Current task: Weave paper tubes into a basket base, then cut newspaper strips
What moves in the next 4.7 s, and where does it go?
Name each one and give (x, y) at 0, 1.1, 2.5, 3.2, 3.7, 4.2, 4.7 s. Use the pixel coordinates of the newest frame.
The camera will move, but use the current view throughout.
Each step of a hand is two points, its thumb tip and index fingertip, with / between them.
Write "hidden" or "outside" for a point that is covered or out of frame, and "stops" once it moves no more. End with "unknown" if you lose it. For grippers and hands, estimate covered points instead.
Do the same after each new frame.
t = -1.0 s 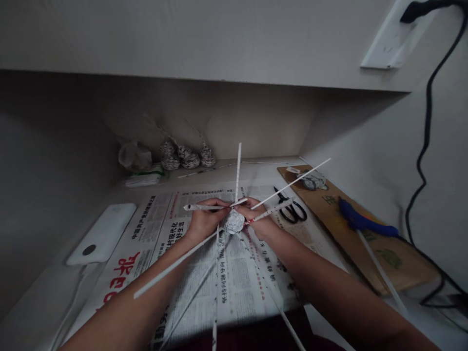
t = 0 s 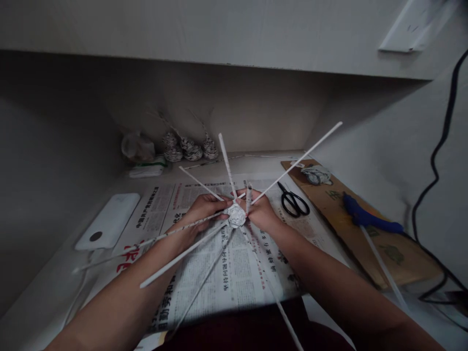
woven paper-tube basket base with spokes: (236, 215) (235, 213) (247, 199) (247, 199) (242, 195) (230, 203) (232, 206)
right hand: (234, 199)/(234, 196) (232, 201)/(237, 201) (246, 192)/(250, 189) (242, 194)/(247, 191) (241, 187)/(247, 186) (231, 191)/(237, 192) (233, 195)/(238, 196)

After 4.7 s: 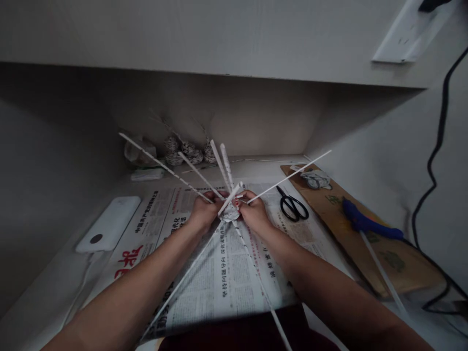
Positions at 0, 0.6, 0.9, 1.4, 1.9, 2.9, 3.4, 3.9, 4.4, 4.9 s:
woven paper-tube basket base with spokes: (230, 211) (227, 218) (223, 216) (220, 212) (223, 212) (215, 213) (198, 198) (201, 199) (202, 198) hidden
rolled paper tube with green print: hidden hidden hidden hidden hidden hidden hidden hidden (235, 171) (265, 175)
left hand: (232, 202)/(227, 195) (233, 202)/(227, 200) (232, 200)/(225, 200) (228, 201)/(221, 200) (230, 202)/(224, 200) (227, 203)/(221, 199) (203, 191)/(203, 186) (210, 187)/(207, 187) (211, 186)/(210, 187) unknown
right hand: (231, 200)/(237, 201) (229, 204)/(233, 207) (229, 205)/(231, 205) (231, 202)/(225, 194) (232, 201)/(231, 202) (229, 207)/(223, 202) (232, 203)/(227, 201) (206, 173)/(201, 171) (206, 170)/(203, 170) (227, 196)/(222, 200)

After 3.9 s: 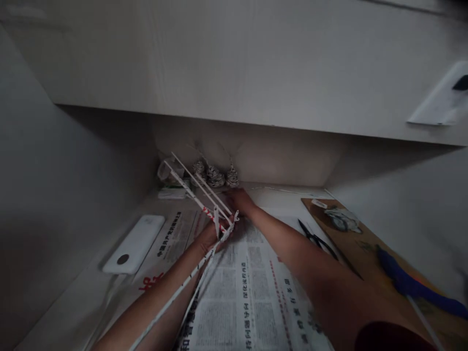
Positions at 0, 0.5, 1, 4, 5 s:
rolled paper tube with green print: hidden (263, 204) (293, 216) (348, 224) (314, 224)
right hand: (228, 199)/(223, 196) (229, 196)/(226, 195) (253, 230)/(248, 233) (280, 219)/(276, 240) (319, 199)/(325, 194)

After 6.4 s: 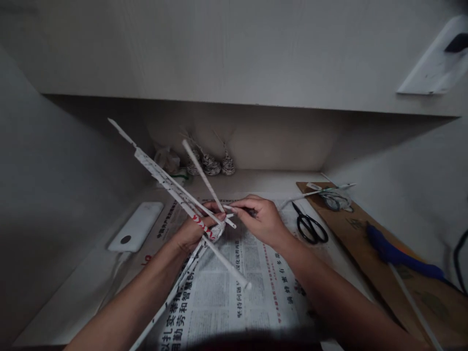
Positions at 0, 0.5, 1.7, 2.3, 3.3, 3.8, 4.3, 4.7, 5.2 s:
woven paper-tube basket base with spokes: (216, 231) (213, 227) (216, 231) (217, 231) (216, 229) (216, 229) (216, 230) (217, 229) (210, 220)
rolled paper tube with green print: (296, 198) (286, 203) (287, 216) (284, 215) (284, 213) (282, 212) (281, 214) (272, 197) (274, 207)

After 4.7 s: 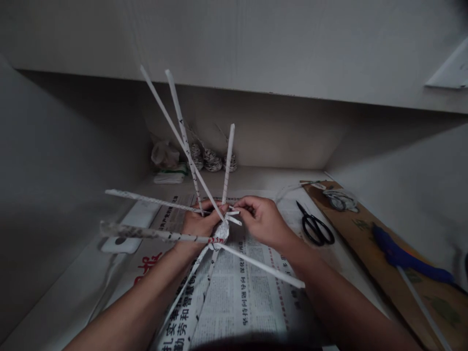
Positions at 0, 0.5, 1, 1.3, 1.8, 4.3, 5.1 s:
woven paper-tube basket base with spokes: (222, 231) (215, 222) (217, 225) (213, 222) (213, 222) (204, 219) (211, 223)
rolled paper tube with green print: (282, 197) (285, 208) (292, 215) (285, 207) (284, 215) (277, 201) (280, 202)
left hand: (229, 205)/(226, 207) (221, 199)/(219, 200) (220, 201)/(218, 202) (219, 198)/(216, 200) (222, 199)/(218, 201) (215, 191)/(212, 205) (218, 197)/(213, 200)
right hand: (237, 209)/(231, 211) (231, 205)/(227, 203) (233, 205)/(232, 207) (233, 206)/(228, 203) (229, 201)/(223, 202) (225, 204)/(211, 206) (224, 201)/(221, 202)

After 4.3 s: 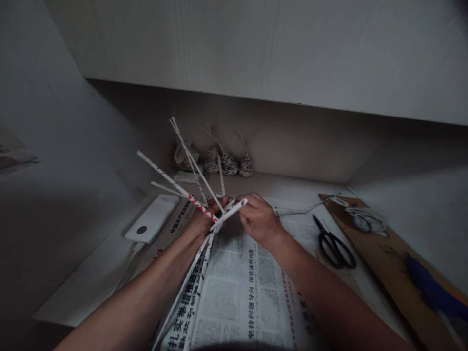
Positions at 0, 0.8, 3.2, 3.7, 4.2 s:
woven paper-tube basket base with spokes: (219, 221) (224, 226) (219, 228) (218, 237) (214, 240)
rolled paper tube with green print: (294, 213) (297, 214) (294, 231) (285, 247) (289, 250)
blue hot glue gun: (437, 295) (437, 295) (452, 302) (425, 311) (325, 345)
left hand: (232, 195)/(227, 208) (234, 202)/(228, 204) (238, 217)/(229, 215) (232, 217)/(231, 218) (231, 222)/(229, 221)
right hand: (240, 209)/(226, 210) (239, 205)/(236, 206) outside/(442, 286) unknown

